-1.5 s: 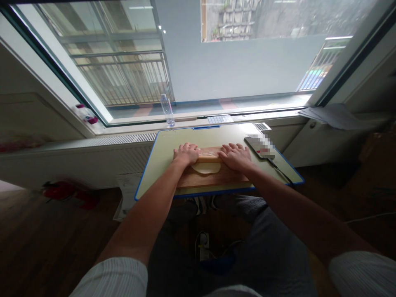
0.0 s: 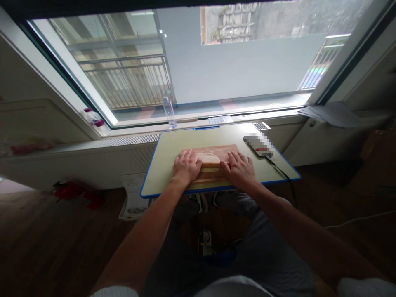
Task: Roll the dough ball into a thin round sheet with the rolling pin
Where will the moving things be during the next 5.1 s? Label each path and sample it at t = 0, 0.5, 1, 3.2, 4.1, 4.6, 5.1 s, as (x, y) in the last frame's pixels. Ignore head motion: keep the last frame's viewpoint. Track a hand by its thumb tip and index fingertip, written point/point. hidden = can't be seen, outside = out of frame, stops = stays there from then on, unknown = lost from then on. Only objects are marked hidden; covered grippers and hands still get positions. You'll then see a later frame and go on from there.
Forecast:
wooden rolling pin: (212, 165) (212, 168) (212, 171) (210, 154) (209, 153) (210, 156) (209, 158)
left hand: (199, 158)/(196, 153) (198, 165)/(195, 155) (198, 170)/(194, 159) (200, 141)/(198, 144) (201, 138)/(198, 142) (201, 144)/(201, 144) (201, 146)/(200, 145)
right hand: (223, 161)/(228, 153) (224, 170)/(228, 158) (224, 174)/(229, 162) unknown

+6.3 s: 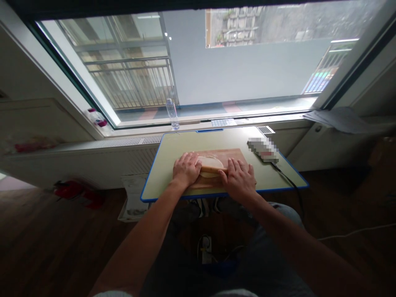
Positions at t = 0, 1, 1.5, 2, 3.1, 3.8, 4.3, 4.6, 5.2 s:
wooden rolling pin: (212, 170) (212, 169) (211, 164) (211, 161) (210, 156) (211, 158) stops
left hand: (199, 161)/(198, 154) (198, 161)/(196, 155) (200, 153)/(198, 150) (202, 150)/(199, 147) (201, 142)/(198, 144) (203, 145)/(201, 146) (203, 147)/(201, 147) stops
right hand: (222, 169)/(229, 159) (221, 165)/(226, 157) (219, 156)/(223, 150) (218, 152)/(220, 150) (218, 145)/(218, 148) (218, 149)/(221, 146) (218, 150)/(220, 147) (218, 151)/(220, 148) (218, 152)/(221, 151)

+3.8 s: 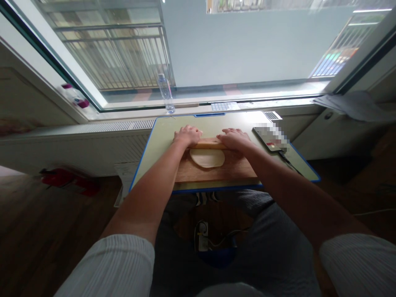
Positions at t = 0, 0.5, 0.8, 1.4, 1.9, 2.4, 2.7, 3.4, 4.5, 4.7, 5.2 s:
wooden rolling pin: (210, 146) (210, 147) (210, 148) (210, 149) (210, 151) (210, 152) (211, 154) (210, 156) (213, 168) (213, 166) (210, 157)
left hand: (201, 132)/(199, 132) (201, 133)/(199, 134) (201, 134)/(200, 135) (201, 136)/(199, 137) (199, 139)/(198, 139) (198, 140)/(197, 139) (198, 142)/(197, 141) (196, 148)/(194, 142) (196, 170)/(191, 153) (196, 165)/(191, 151) (197, 149)/(194, 144)
right hand: (218, 136)/(221, 133) (218, 138)/(221, 134) (218, 139)/(221, 136) (218, 140)/(221, 139) (219, 142)/(224, 141) (218, 144)/(225, 142) (217, 146)/(225, 142) (219, 151)/(228, 143) (217, 178)/(230, 158) (217, 174)/(229, 156) (218, 155)/(227, 145)

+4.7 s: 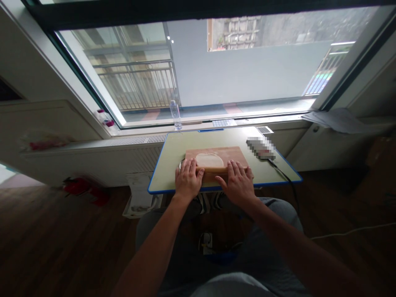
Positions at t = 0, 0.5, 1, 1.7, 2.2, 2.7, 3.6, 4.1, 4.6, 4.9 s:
wooden rolling pin: (214, 170) (212, 163) (212, 160) (212, 158) (212, 156) (212, 154) (212, 155) (212, 156) stops
left hand: (201, 169)/(197, 159) (201, 157)/(199, 153) (202, 153)/(201, 150) (204, 148)/(202, 147) (205, 147)/(203, 147) (205, 143)/(204, 143) (205, 143)/(204, 144) (206, 146)/(203, 145) (205, 148)/(203, 147) (204, 148)/(203, 149)
right hand: (218, 176)/(227, 162) (219, 161)/(226, 154) (218, 155)/(224, 150) (217, 151)/(221, 149) (217, 148)/(220, 149) (216, 144)/(219, 145) (217, 146)/(221, 144) unknown

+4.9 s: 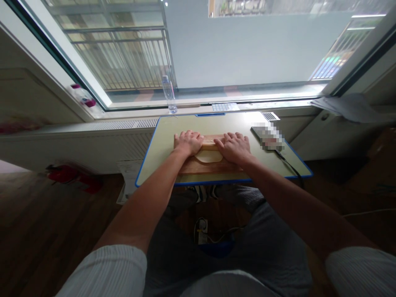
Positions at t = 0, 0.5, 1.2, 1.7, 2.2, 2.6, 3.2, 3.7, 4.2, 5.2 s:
left hand: (202, 136)/(200, 137) (201, 139)/(200, 136) (198, 145)/(195, 138) (197, 145)/(198, 138) (198, 141)/(197, 137) (200, 137)/(200, 134) (200, 138)/(201, 135) (200, 134)/(202, 132) (201, 131)/(202, 132) (202, 134)/(200, 133)
right hand: (215, 139)/(223, 137) (215, 142)/(224, 137) (215, 146)/(223, 139) (213, 143)/(216, 138) (216, 138)/(222, 131) (218, 135)/(221, 130) (218, 138)/(222, 133) (216, 133)/(219, 129) (217, 131)/(219, 127) (219, 133)/(222, 131)

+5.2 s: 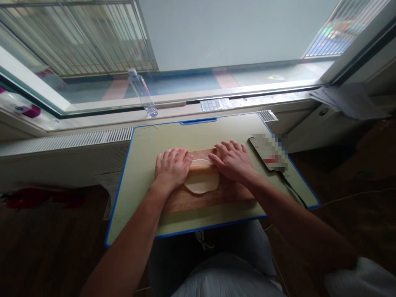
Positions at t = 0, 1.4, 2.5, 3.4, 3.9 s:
wooden rolling pin: (202, 169) (202, 176) (200, 165) (201, 164) (200, 160)
left hand: (190, 156)/(187, 151) (188, 163)/(185, 150) (186, 143)/(184, 149) (190, 149)/(188, 151) (190, 141)/(188, 147)
right hand: (211, 154)/(215, 146) (206, 161)/(211, 148) (202, 151)/(206, 147) (202, 150)/(207, 146) (201, 142)/(207, 141)

